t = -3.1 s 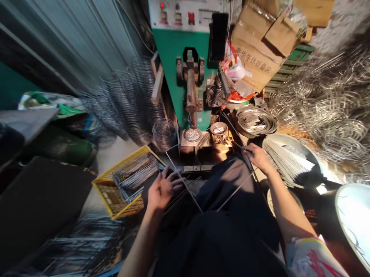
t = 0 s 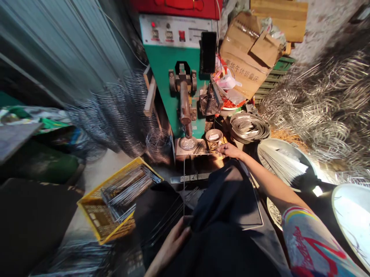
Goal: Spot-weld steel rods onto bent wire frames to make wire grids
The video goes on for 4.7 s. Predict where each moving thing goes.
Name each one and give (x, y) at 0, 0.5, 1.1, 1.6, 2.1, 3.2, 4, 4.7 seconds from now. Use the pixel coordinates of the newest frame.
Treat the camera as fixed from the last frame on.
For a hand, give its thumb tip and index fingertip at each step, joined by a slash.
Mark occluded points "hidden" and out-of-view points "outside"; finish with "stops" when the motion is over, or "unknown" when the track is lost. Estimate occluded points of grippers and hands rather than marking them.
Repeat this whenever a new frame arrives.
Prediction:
bent rectangular wire frame: (220, 189) (220, 190) (221, 191) (218, 188) (214, 181) (199, 176) (200, 172) (177, 131)
straight steel rod: (207, 154) (206, 164) (204, 177) (211, 178) (213, 174) (201, 175) (202, 172) (178, 128)
right hand: (216, 150)/(220, 156) (222, 181)/(216, 165) (210, 214)/(203, 191) (217, 211)/(211, 190) (223, 212)/(214, 191) (216, 213)/(201, 194) (216, 208)/(201, 190) (194, 149)/(193, 135)

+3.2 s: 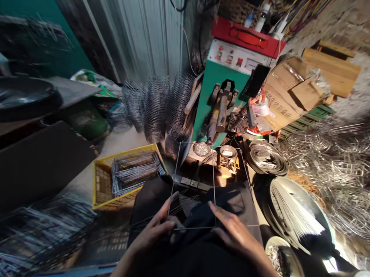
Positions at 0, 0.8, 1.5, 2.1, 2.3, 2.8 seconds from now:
bent rectangular wire frame: (213, 185) (214, 181) (207, 135) (207, 129) stops
straight steel rod: (214, 185) (216, 182) (208, 133) (207, 127) (207, 124) (206, 123)
left hand: (176, 221)/(175, 195) (177, 215)/(176, 191) (187, 153)/(183, 141) (187, 143)/(183, 133) stops
right hand: (218, 230)/(210, 203) (218, 225)/(211, 199) (215, 157)/(217, 144) (217, 143)/(218, 137) (217, 143)/(217, 138) (209, 135)/(213, 139)

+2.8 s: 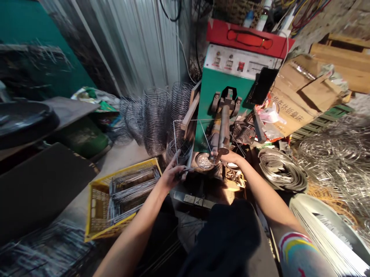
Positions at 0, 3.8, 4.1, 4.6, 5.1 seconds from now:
bent rectangular wire frame: (206, 143) (241, 196) (229, 191) (224, 176) (219, 172)
left hand: (185, 168)/(179, 151) (210, 185)/(207, 187) (206, 185)/(204, 188) (201, 186)/(200, 192) (198, 184)/(197, 190)
right hand: (211, 154)/(216, 158) (278, 216)/(275, 218) (228, 185)/(228, 192) (221, 176)/(220, 181) (217, 173)/(218, 177)

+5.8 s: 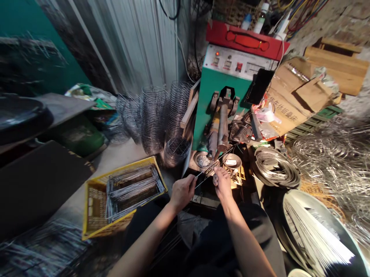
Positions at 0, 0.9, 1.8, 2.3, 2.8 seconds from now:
bent rectangular wire frame: (216, 165) (219, 169) (205, 173) hidden hidden
left hand: (196, 179)/(195, 184) (200, 174)/(198, 180) (199, 174)/(197, 177) (77, 195)/(88, 199) (108, 201)/(107, 201)
right hand: (215, 167)/(215, 171) (218, 165)/(219, 171) (201, 219)/(203, 226) (189, 247)/(191, 251) (188, 244)/(190, 249)

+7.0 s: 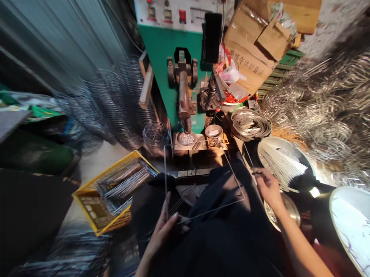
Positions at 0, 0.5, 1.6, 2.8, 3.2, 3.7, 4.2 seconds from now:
bent rectangular wire frame: (199, 181) (212, 170) (225, 171) (191, 192) (192, 187) (183, 189) (190, 175)
straight steel rod: (250, 159) (229, 162) (240, 160) (203, 170) (181, 170) (201, 160) (190, 174)
left hand: (180, 213)/(170, 196) (191, 197)/(188, 179) (188, 153)/(189, 152) (153, 185)/(156, 182) (164, 177)/(166, 176) (148, 202)/(147, 201) (156, 210)/(152, 212)
right hand: (256, 176)/(252, 172) (238, 192)/(234, 188) (255, 190)/(250, 186) (231, 181)/(226, 182) (203, 184)/(193, 179) (222, 175)/(215, 172) (201, 208)/(193, 187)

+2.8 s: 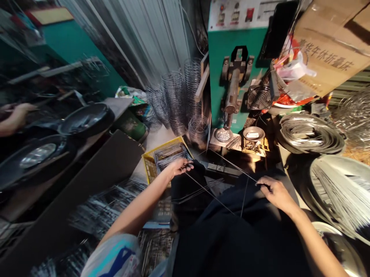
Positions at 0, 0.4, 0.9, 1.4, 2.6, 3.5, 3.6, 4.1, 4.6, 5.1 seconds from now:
bent rectangular wire frame: (219, 181) (220, 177) (213, 175) (222, 164) (230, 168) (229, 164) (230, 163) (229, 163) (224, 119) (222, 109)
straight steel rod: (234, 165) (214, 159) (234, 156) (222, 163) (230, 166) (230, 163) (230, 162) (231, 163) (224, 117) (221, 107)
left hand: (190, 164)/(192, 163) (199, 160)/(200, 161) (185, 173)/(185, 173) (190, 181)/(187, 182) (197, 186)/(194, 186) (195, 185)/(193, 186) (196, 183)/(193, 185) (198, 184)/(195, 184) (203, 135)/(198, 134) (201, 124)/(197, 124)
right hand: (262, 186)/(256, 186) (231, 178)/(222, 170) (252, 177)/(246, 172) (226, 196)/(222, 175) (235, 206)/(226, 184) (236, 204)/(227, 183) (236, 203)/(227, 182) (237, 200)/(228, 180) (232, 142)/(233, 131) (231, 127)/(232, 119)

